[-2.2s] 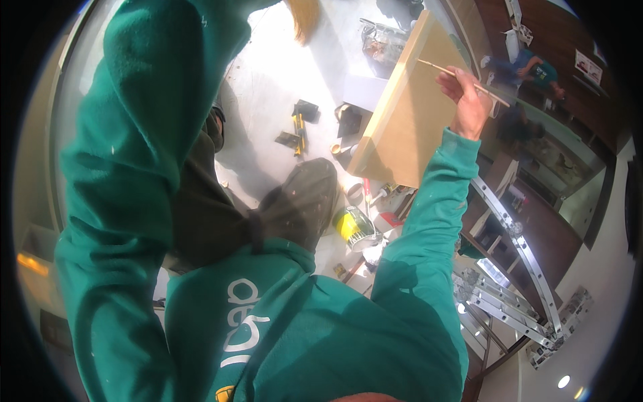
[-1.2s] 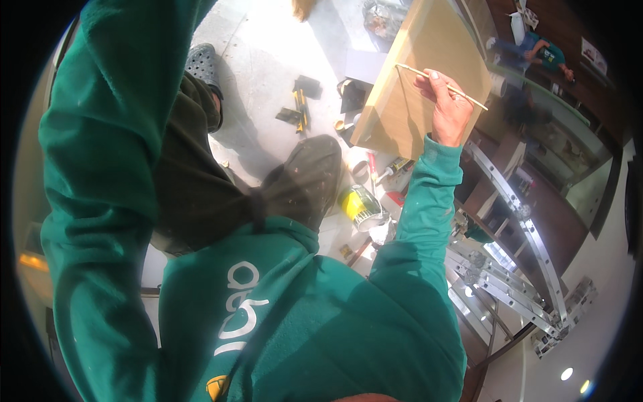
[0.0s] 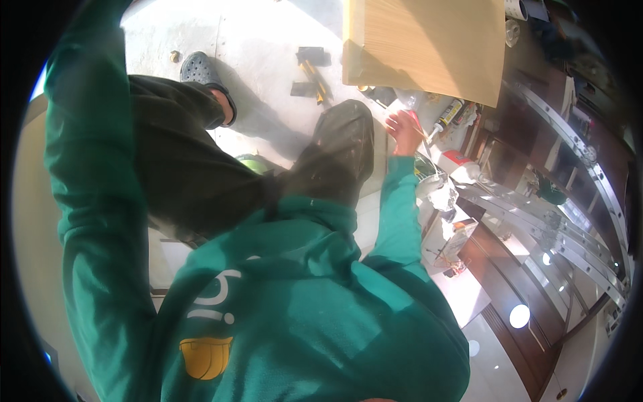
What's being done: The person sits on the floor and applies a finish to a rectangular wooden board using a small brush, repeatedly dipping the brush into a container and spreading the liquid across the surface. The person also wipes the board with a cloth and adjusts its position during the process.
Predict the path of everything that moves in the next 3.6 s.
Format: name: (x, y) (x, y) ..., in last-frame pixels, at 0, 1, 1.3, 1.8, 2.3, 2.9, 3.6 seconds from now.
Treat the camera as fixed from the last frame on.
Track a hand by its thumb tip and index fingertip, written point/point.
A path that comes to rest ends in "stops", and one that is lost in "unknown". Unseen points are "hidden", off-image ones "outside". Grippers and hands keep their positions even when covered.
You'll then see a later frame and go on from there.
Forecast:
small thin wooden paintbrush: (419, 135) (375, 96) (376, 97) (411, 130) (427, 78) (417, 71) (421, 83)
stained off-white cloth: hidden hidden outside (188, 14) (206, 49) (252, 6) hidden
right hand: (401, 114)/(398, 110) (369, 91)/(368, 89) (373, 90)/(370, 89) (420, 132)/(410, 125) (431, 76)/(418, 68) (416, 66)/(404, 61) (413, 75)/(401, 71)

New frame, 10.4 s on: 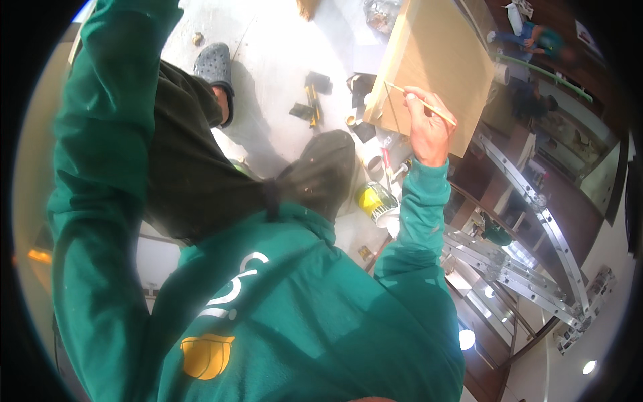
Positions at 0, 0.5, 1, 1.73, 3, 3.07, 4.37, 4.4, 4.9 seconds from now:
small thin wooden paintbrush: (422, 103) (429, 173) (386, 176) (353, 131) (415, 134) (416, 134) (415, 114) stops
stained off-white cloth: hidden outside outside (293, 5) (219, 7) (213, 9) (227, 5) stops
right hand: (410, 97)/(407, 90) (426, 169)/(425, 161) (388, 171)/(386, 166) (350, 125)/(350, 123) (418, 138)/(408, 129) (418, 132)/(408, 125) (417, 112)/(406, 108) stops

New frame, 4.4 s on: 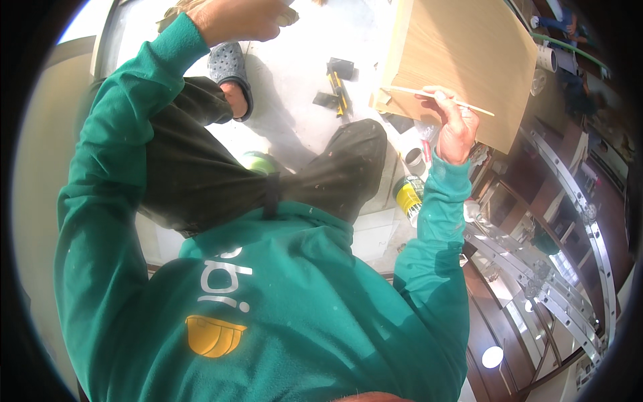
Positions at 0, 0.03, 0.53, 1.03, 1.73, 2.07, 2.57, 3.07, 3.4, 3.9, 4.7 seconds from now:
small thin wooden paintbrush: (440, 97) (442, 96) (442, 96) (451, 66) (463, 30) (467, 146) (388, 125) (374, 114) (382, 113) hidden hidden
stained off-white cloth: (191, 9) (191, 8) (192, 7) (191, 6) (192, 9) (227, 8) (222, 57) (243, 72) (242, 73) (260, 82) (308, 149)
left hand: (266, 19)/(265, 16) (266, 19)/(265, 16) (265, 19)/(265, 15) (266, 16)/(271, 14) (265, 19)/(277, 5) (266, 9)/outside (247, 40)/(233, 31) (267, 58)/(255, 48) (267, 60)/(262, 55) (300, 66)/(291, 55) (306, 79)/(333, 90)
right hand: (442, 94)/(428, 90) (443, 90)/(429, 86) (442, 91)/(431, 85) (448, 61)/(438, 54) (455, 24)/(444, 18) (477, 150)/(467, 137) (393, 125)/(387, 126) (378, 108)/(370, 111) (387, 113)/(385, 109) (391, 153)/(384, 144) (382, 148)/(331, 133)

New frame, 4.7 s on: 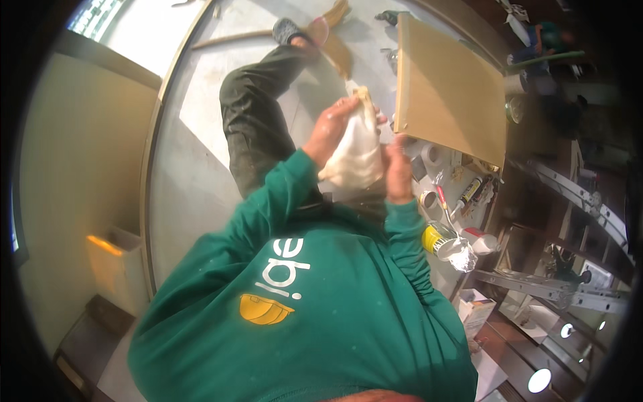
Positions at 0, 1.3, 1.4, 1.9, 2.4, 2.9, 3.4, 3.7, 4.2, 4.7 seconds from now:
stained off-white cloth: (357, 146) (392, 104) (389, 92) (392, 81) (389, 79) (381, 108) (387, 121) (392, 111) (391, 113) (392, 102)
left hand: (355, 98)/(370, 107) (397, 75)/(397, 75) (396, 57)/(395, 57) (398, 46)/(397, 44) (398, 44)/(398, 40) (392, 73)/(393, 71) (389, 119)/(390, 117) (392, 104)/(391, 101) (393, 106)/(391, 105) (393, 91)/(392, 92)
right hand: (403, 133)/(369, 142) (433, 51)/(443, 44) (432, 50)/(441, 42) (433, 54)/(439, 43) (433, 55)/(440, 45) (430, 53)/(437, 43) (430, 50)/(437, 41) (430, 50)/(437, 42) (433, 52)/(438, 44) (434, 54)/(442, 43)

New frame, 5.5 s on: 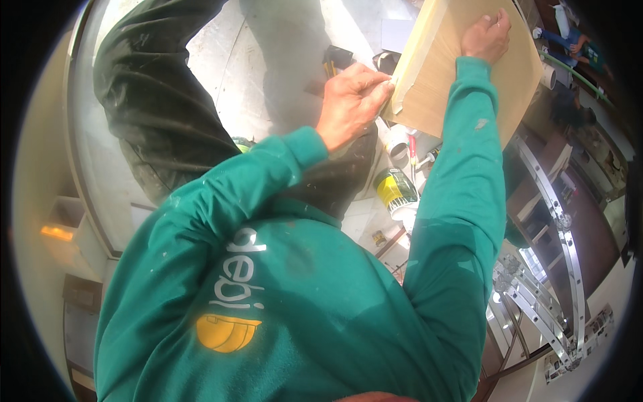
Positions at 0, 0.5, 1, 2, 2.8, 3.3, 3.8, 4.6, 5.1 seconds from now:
stained off-white cloth: (385, 92) (364, 142) (312, 136) (315, 114) (227, 147) (294, 187) (301, 211) (367, 203) (459, 61)
left hand: (383, 94)/(386, 87) (366, 137)/(366, 130) (377, 120)/(379, 111) (383, 98)/(390, 93) (230, 81)/(240, 81) (304, 154)/(291, 142) (321, 196)/(321, 169) (389, 215)/(398, 167) (509, 47)/(495, 38)
right hand: (485, 15)/(500, 11) (487, 18)/(500, 14) (489, 18)/(501, 13) (490, 19)/(501, 14) (492, 16)/(506, 12) (307, 193)/(308, 157) (344, 206)/(295, 193) (417, 198)/(403, 184) (423, 318)/(429, 301)

